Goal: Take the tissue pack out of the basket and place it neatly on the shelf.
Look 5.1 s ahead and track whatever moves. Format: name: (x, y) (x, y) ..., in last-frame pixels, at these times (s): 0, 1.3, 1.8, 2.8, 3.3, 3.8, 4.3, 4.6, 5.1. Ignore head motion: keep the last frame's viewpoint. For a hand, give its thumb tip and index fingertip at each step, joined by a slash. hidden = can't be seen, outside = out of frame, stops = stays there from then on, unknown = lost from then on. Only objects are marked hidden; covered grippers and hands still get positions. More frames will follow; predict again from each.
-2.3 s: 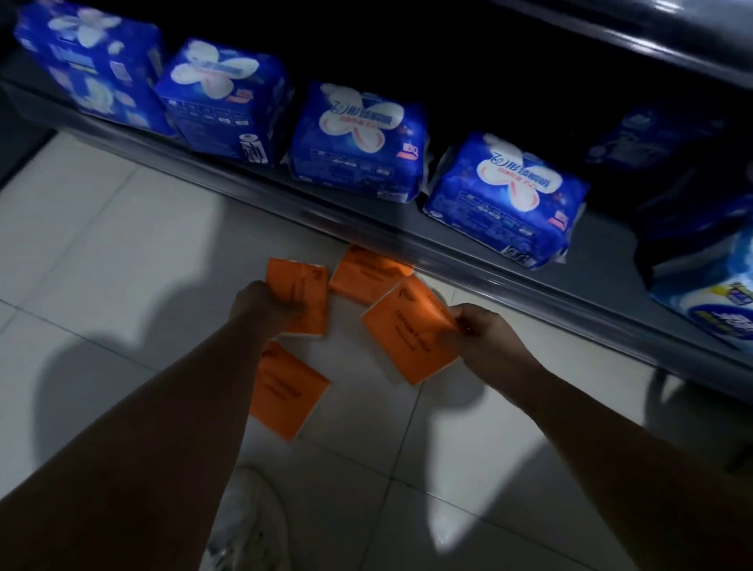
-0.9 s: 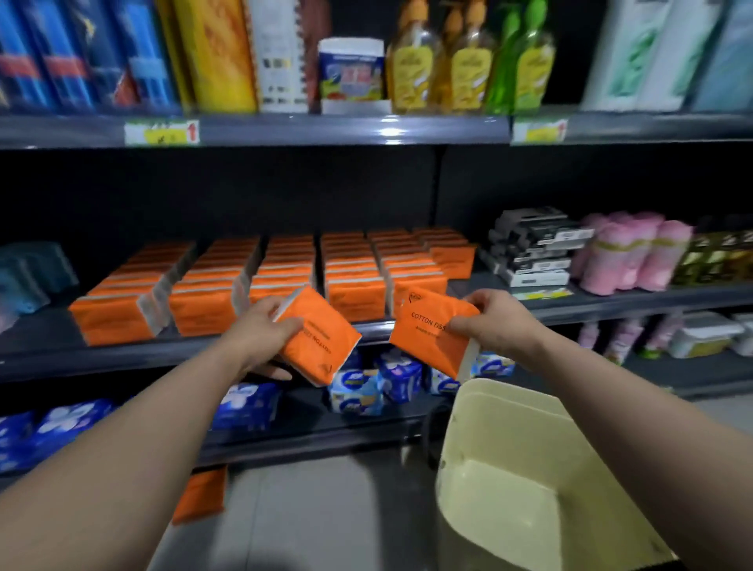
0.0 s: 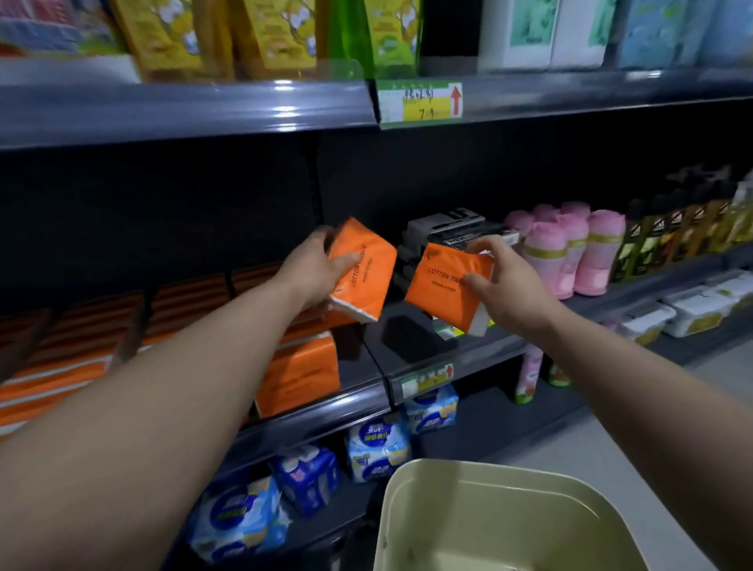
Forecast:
orange tissue pack: (360, 271) (334, 296) (334, 296) hidden hidden hidden hidden hidden hidden
orange tissue pack: (449, 287) (380, 315) (360, 318) (313, 365) stops
left hand: (359, 251)/(337, 230) (319, 283)/(313, 276) (305, 294)/(300, 288) outside outside outside outside outside outside
right hand: (466, 269)/(466, 247) (398, 314)/(397, 290) (387, 308)/(390, 278) outside outside outside outside outside outside

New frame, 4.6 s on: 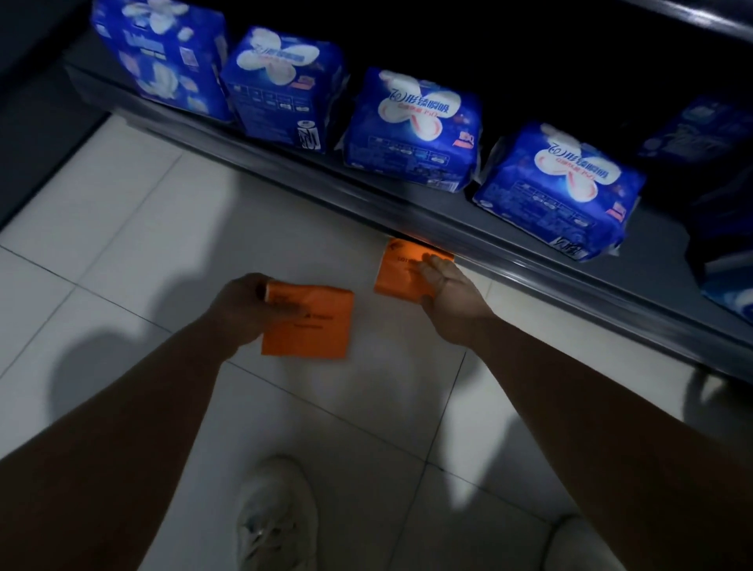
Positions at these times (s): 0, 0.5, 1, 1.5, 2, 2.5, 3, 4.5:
orange tissue pack: (308, 321) (295, 311) (291, 310) (482, 298) hidden hidden hidden hidden
orange tissue pack: (411, 272) (405, 327) (423, 355) (711, 344) hidden hidden hidden hidden
left hand: (305, 313)/(288, 297) (294, 299)/(278, 287) (291, 297)/(269, 282) (458, 209)/(417, 226) unknown
right hand: (422, 292)/(419, 257) (425, 317)/(414, 291) (432, 357)/(444, 337) outside unknown

